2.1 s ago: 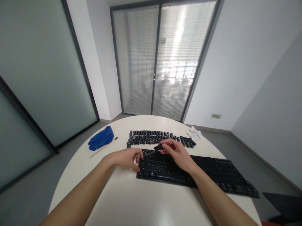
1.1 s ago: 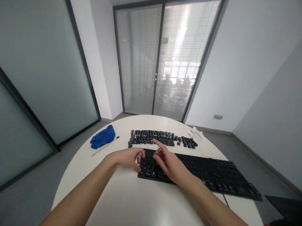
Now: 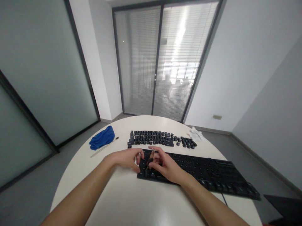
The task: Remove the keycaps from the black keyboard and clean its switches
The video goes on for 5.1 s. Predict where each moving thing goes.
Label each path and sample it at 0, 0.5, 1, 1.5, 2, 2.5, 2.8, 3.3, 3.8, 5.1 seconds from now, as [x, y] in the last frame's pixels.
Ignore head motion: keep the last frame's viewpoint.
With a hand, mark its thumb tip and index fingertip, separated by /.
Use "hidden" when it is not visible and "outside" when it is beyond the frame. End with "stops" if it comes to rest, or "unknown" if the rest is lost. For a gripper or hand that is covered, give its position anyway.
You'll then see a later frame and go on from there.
wire keycap puller: [151, 161] [151, 159] [158, 148] [159, 147] [160, 147] [160, 147] [160, 148] [161, 148] [160, 150] [157, 158]
small black keycap: [147, 173] [147, 172] [153, 154] [149, 150] [149, 149] [149, 150] [148, 150] [140, 143] [136, 146] hidden
left hand: [138, 174]/[143, 160] [143, 181]/[145, 167] [152, 162]/[151, 159] [151, 153]/[152, 149] [153, 150]/[153, 154] [154, 151]/[156, 151] [152, 149]/[156, 149] [141, 146]/[143, 143] [136, 147]/[138, 146] [147, 168]/[153, 156]
right hand: [149, 165]/[148, 151] [151, 159]/[151, 159] [157, 150]/[158, 149] [158, 148]/[163, 150] [159, 148]/[163, 148] [159, 148]/[163, 148] [158, 149]/[161, 149] [159, 149]/[161, 148] [158, 151]/[160, 148] [156, 157]/[157, 157]

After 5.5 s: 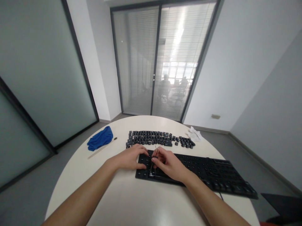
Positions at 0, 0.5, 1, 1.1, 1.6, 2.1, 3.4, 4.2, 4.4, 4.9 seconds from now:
wire keycap puller: [154, 159] [151, 165] [153, 162] [154, 160] [154, 154] [159, 147] [159, 148] [160, 149] [160, 150] [161, 152]
small black keycap: [151, 175] [151, 175] [151, 174] [151, 174] [151, 167] [153, 152] [152, 152] [141, 145] [139, 146] [137, 147]
left hand: [146, 169]/[150, 157] [146, 168]/[149, 158] [146, 169]/[149, 158] [145, 169]/[150, 158] [144, 167]/[152, 162] [152, 155]/[153, 153] [152, 154]/[156, 155] [143, 147]/[145, 144] [140, 147]/[142, 145] [139, 149]/[140, 148]
right hand: [152, 159]/[154, 160] [151, 169]/[152, 169] [152, 166]/[152, 165] [152, 163]/[152, 163] [154, 154]/[155, 154] [159, 146]/[163, 147] [159, 148]/[160, 148] [161, 146]/[161, 147] [159, 147]/[161, 148] [158, 150]/[162, 152]

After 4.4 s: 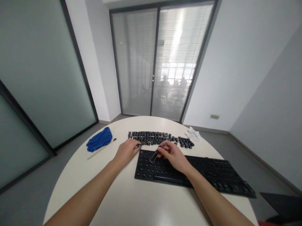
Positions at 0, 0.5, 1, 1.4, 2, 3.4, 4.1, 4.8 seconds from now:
black keyboard: [192, 172] [192, 172] [192, 172] [191, 172] [180, 171] stops
wire keycap puller: [159, 150] [160, 153] [161, 156] [165, 153] [165, 156] [160, 165] [160, 171] [162, 163]
left hand: [140, 148]/[141, 145] [138, 149]/[139, 149] [146, 154]/[149, 149] [152, 173]/[159, 161] [144, 171]/[147, 164] [146, 171]/[148, 163] [146, 171]/[148, 163] [151, 186]/[157, 169]
right hand: [158, 148]/[160, 149] [157, 151]/[160, 152] [160, 150]/[161, 153] [163, 146]/[159, 145] [163, 149]/[160, 153] [155, 171]/[158, 178] [157, 179]/[157, 181] [157, 165]/[159, 171]

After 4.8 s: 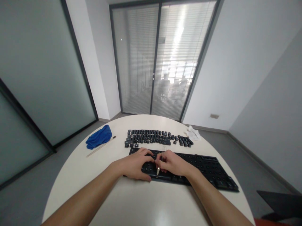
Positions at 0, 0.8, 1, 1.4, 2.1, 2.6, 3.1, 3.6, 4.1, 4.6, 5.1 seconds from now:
wire keycap puller: [161, 161] [162, 161] [161, 163] [159, 169] [160, 165] [167, 152] [169, 150] [172, 149] [176, 145] [176, 145] [174, 147]
black spacebar keycap: [157, 177] [157, 177] [157, 177] [156, 178] [158, 175] [161, 166] [163, 165] [166, 163] [170, 159] stops
left hand: [150, 183]/[156, 167] [150, 183]/[155, 165] [150, 183]/[154, 165] [151, 181]/[155, 166] [149, 182]/[154, 168] [149, 183]/[155, 166] [153, 166]/[155, 157] [147, 180]/[155, 165] [148, 178]/[155, 165] [144, 176]/[153, 165] [154, 159]/[156, 152]
right hand: [156, 163]/[158, 169] [157, 165]/[159, 170] [158, 168]/[160, 172] [157, 175]/[159, 180] [154, 168]/[159, 173] [160, 149]/[163, 160] [164, 145]/[165, 157] [169, 142]/[169, 153] [175, 138]/[176, 148] [175, 138]/[175, 148] [173, 138]/[174, 149]

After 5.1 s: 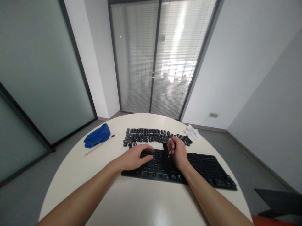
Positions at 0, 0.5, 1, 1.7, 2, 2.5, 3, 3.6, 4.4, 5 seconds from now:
black spacebar keycap: [168, 158] [165, 162] [163, 158] [154, 149] [155, 148] [145, 140] [152, 146] stops
left hand: [152, 158]/[155, 151] [158, 155]/[158, 154] [155, 151]/[155, 153] [148, 142]/[148, 143] [147, 140]/[146, 142] [140, 139]/[140, 137] [142, 146]/[144, 143] [142, 145]/[144, 143] stops
right hand: [172, 137]/[173, 148] [163, 142]/[165, 155] [165, 139]/[165, 151] [168, 138]/[167, 148] [170, 138]/[170, 148] [170, 139]/[168, 148] [162, 143]/[158, 150] stops

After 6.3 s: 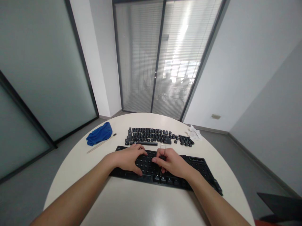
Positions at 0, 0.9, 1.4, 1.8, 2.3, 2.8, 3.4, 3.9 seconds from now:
wire keycap puller: [162, 158] [160, 162] [163, 162] [158, 152] [159, 147] [159, 156] [159, 161] [155, 170]
left hand: [140, 175]/[148, 156] [139, 172]/[147, 156] [150, 147]/[154, 142] [153, 147]/[154, 147] [150, 143]/[148, 146] [152, 158]/[152, 159] stops
right hand: [152, 160]/[158, 163] [156, 150]/[158, 163] [156, 148]/[159, 161] [152, 155]/[154, 153] [156, 149]/[154, 145] [156, 157]/[157, 162] [154, 164]/[156, 167] [153, 179]/[155, 178]

